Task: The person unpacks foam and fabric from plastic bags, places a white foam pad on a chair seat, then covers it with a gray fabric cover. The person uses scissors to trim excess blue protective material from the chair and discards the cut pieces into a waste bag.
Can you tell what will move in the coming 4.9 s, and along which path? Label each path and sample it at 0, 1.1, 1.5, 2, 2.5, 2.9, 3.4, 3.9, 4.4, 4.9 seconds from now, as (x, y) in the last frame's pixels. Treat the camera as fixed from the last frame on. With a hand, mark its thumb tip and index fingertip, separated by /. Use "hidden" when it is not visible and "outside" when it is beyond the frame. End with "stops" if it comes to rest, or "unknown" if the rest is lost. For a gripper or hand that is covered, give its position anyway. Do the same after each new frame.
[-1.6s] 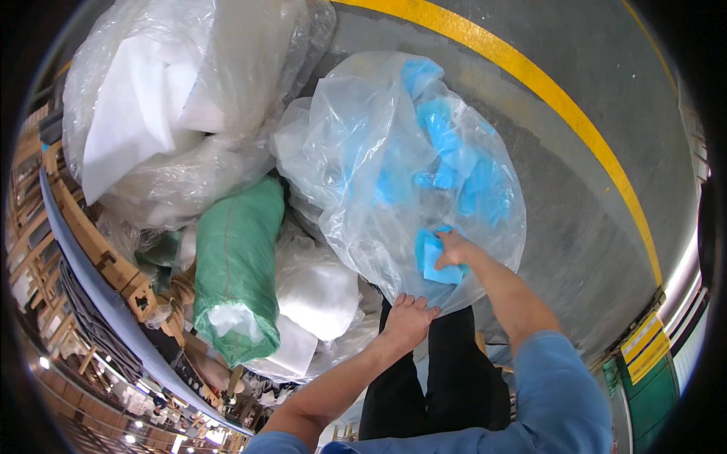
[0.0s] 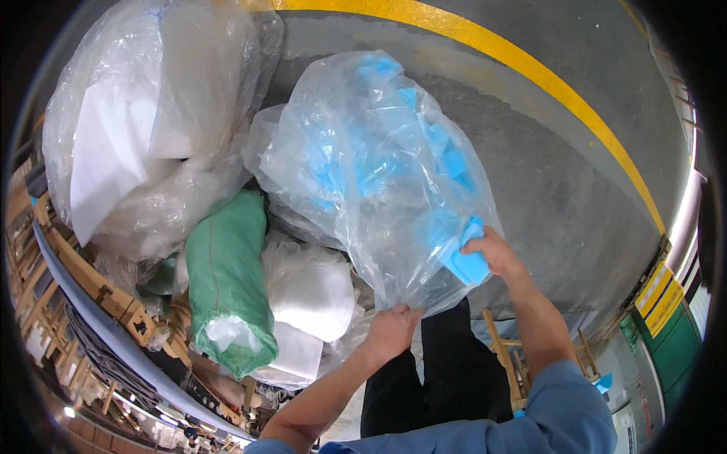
clear plastic bag of blue scraps: (375, 182) (377, 172) (377, 177) (370, 183) (370, 176) (370, 176) (342, 101) (365, 58) (345, 68) (396, 26)
bunch of blue foam scraps: (466, 255) (416, 320) (420, 322) (423, 322) (420, 332) (385, 348) outside (450, 249) (454, 157) (645, 167)
small blue foam scrap: hidden (392, 244) (396, 275) (388, 274) (400, 276) hidden hidden hidden hidden hidden
left hand: (412, 323)/(416, 309) (411, 263)/(403, 254) (389, 274)/(384, 252) (386, 280)/(387, 269) (401, 284)/(409, 267) (335, 317)/(336, 311) (364, 287)/(366, 282) (379, 143)/(352, 122) (509, 201)/(503, 145) (309, 107)/(295, 102)
right hand: (460, 252)/(456, 238) (433, 327)/(426, 307) (435, 333)/(433, 316) (437, 334)/(434, 314) (429, 342)/(421, 319) (393, 347)/(388, 328) (386, 33)/(382, 11) (445, 262)/(459, 233) (504, 185)/(517, 141) (675, 172)/(653, 147)

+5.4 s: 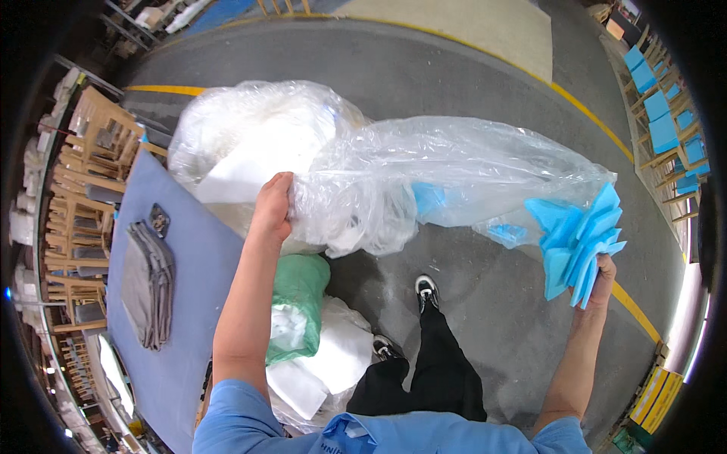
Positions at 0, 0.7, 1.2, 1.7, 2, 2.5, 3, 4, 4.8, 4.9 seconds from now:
clear plastic bag of blue scraps: (437, 182) outside (131, 425) (151, 445) outside (329, 399) outside (183, 413) (201, 398) (211, 379)
bunch of blue foam scraps: (577, 242) (648, 189) (315, 270) hidden outside hidden hidden hidden hidden hidden
right hand: (596, 255)/(587, 233) (667, 236)/(669, 172) (356, 297)/(346, 259) (403, 414)/(394, 379) (288, 351)/(263, 264) (371, 268)/(342, 276) outside/(416, 5) (202, 24)/(153, 37) (304, 306)/(336, 321) (295, 290)/(314, 289)

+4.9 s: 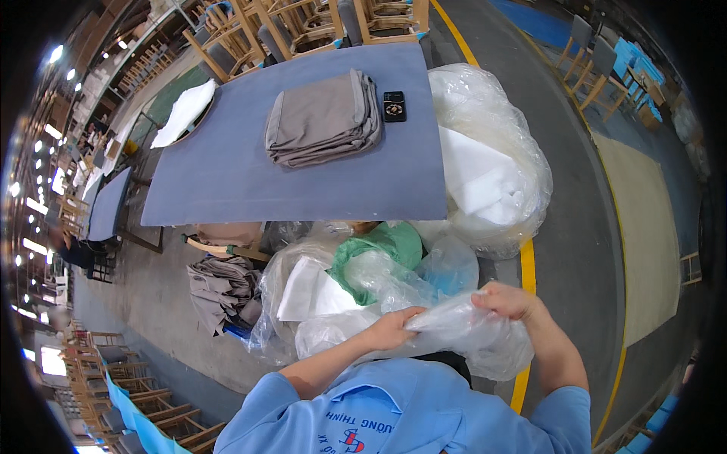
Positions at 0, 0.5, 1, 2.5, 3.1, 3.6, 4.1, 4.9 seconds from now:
clear plastic bag of blue scraps: (432, 312) (420, 295) (440, 272) (421, 276) stops
white foam pad: (477, 174) (477, 174) (477, 174) (465, 144) (477, 107) (481, 136) (476, 145) (485, 115)
left hand: (422, 338)/(429, 310) (407, 292)/(396, 276) (416, 284)/(420, 284) (384, 337)/(372, 345) (399, 334)/(394, 337) (384, 328)/(378, 331) (406, 340)/(401, 346) (382, 416)/(381, 413)
right hand: (470, 301)/(466, 307) (439, 287)/(438, 282) (440, 242)/(441, 242) (467, 201)/(457, 207) (499, 112)/(496, 113) (487, 189)/(484, 191) (495, 180)/(496, 182) (532, 118)/(524, 113)

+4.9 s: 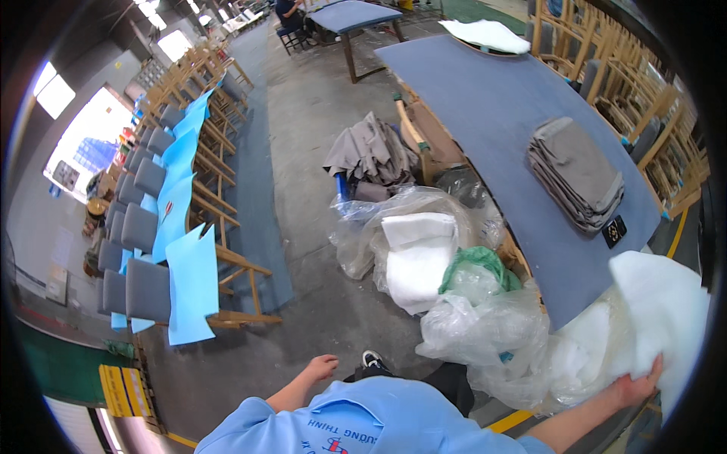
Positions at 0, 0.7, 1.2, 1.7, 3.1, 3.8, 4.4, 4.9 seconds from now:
white foam pad: (661, 318) (323, 190) (427, 214) (425, 194) (429, 213) (425, 218) (435, 183) (341, 133)
left hand: (341, 361)/(341, 357) (274, 347)/(280, 349) (271, 305)/(273, 307) (338, 225)/(341, 226) (278, 176)/(278, 178) (374, 230)/(386, 213) (400, 167)/(407, 166) (279, 145)/(282, 149)
right hand: (657, 357)/(657, 349) (351, 186)/(352, 173) (465, 222)/(472, 219) (417, 219)/(424, 216) (484, 218)/(486, 222) (463, 236)/(462, 246) (413, 204)/(421, 197) (447, 235)/(454, 233)

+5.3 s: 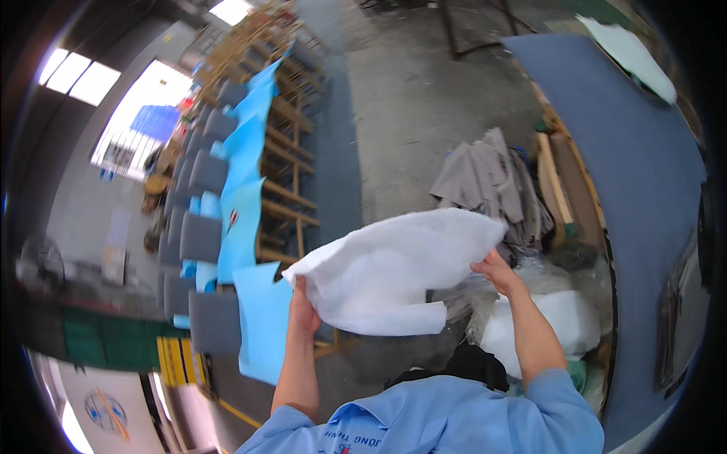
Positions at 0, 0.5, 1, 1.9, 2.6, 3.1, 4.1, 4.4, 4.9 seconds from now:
white foam pad: (392, 270) (297, 364) (261, 406) (230, 348) (265, 324) (279, 323) (174, 322) (244, 323) (271, 324)
left hand: (297, 273)/(317, 265) (248, 399)/(262, 387) (233, 442)/(243, 435) (233, 416)/(235, 408) (262, 380)/(260, 378) (281, 386)/(280, 380) (178, 384)/(175, 377) (264, 376)/(261, 370) (292, 379)/(291, 366)
right hand: (471, 266)/(480, 242) (328, 314)/(322, 291) (251, 340)/(250, 333) (201, 268)/(203, 269) (251, 259)/(251, 258) (267, 261)/(266, 260) (173, 243)/(172, 243) (251, 259)/(250, 260) (286, 270)/(283, 271)

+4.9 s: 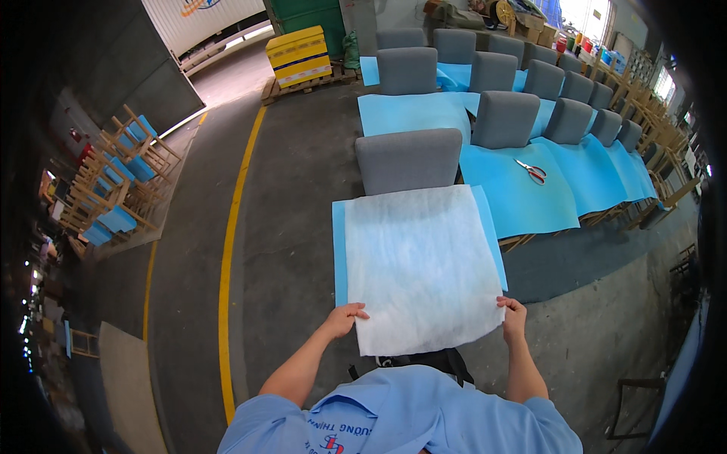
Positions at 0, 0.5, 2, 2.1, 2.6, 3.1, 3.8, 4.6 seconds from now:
left hand: (350, 318)/(370, 316) (343, 239)/(339, 239) (348, 244)/(347, 250) (347, 242)/(345, 249) (349, 265)/(349, 272) (355, 293)/(354, 296) (368, 333)/(367, 332) (343, 319)/(342, 325)
right hand: (498, 305)/(498, 302) (495, 231)/(496, 228) (480, 221)/(481, 231) (480, 217)/(481, 227) (490, 250)/(488, 256) (495, 277)/(492, 281) (491, 315)/(488, 317) (500, 303)/(503, 313)

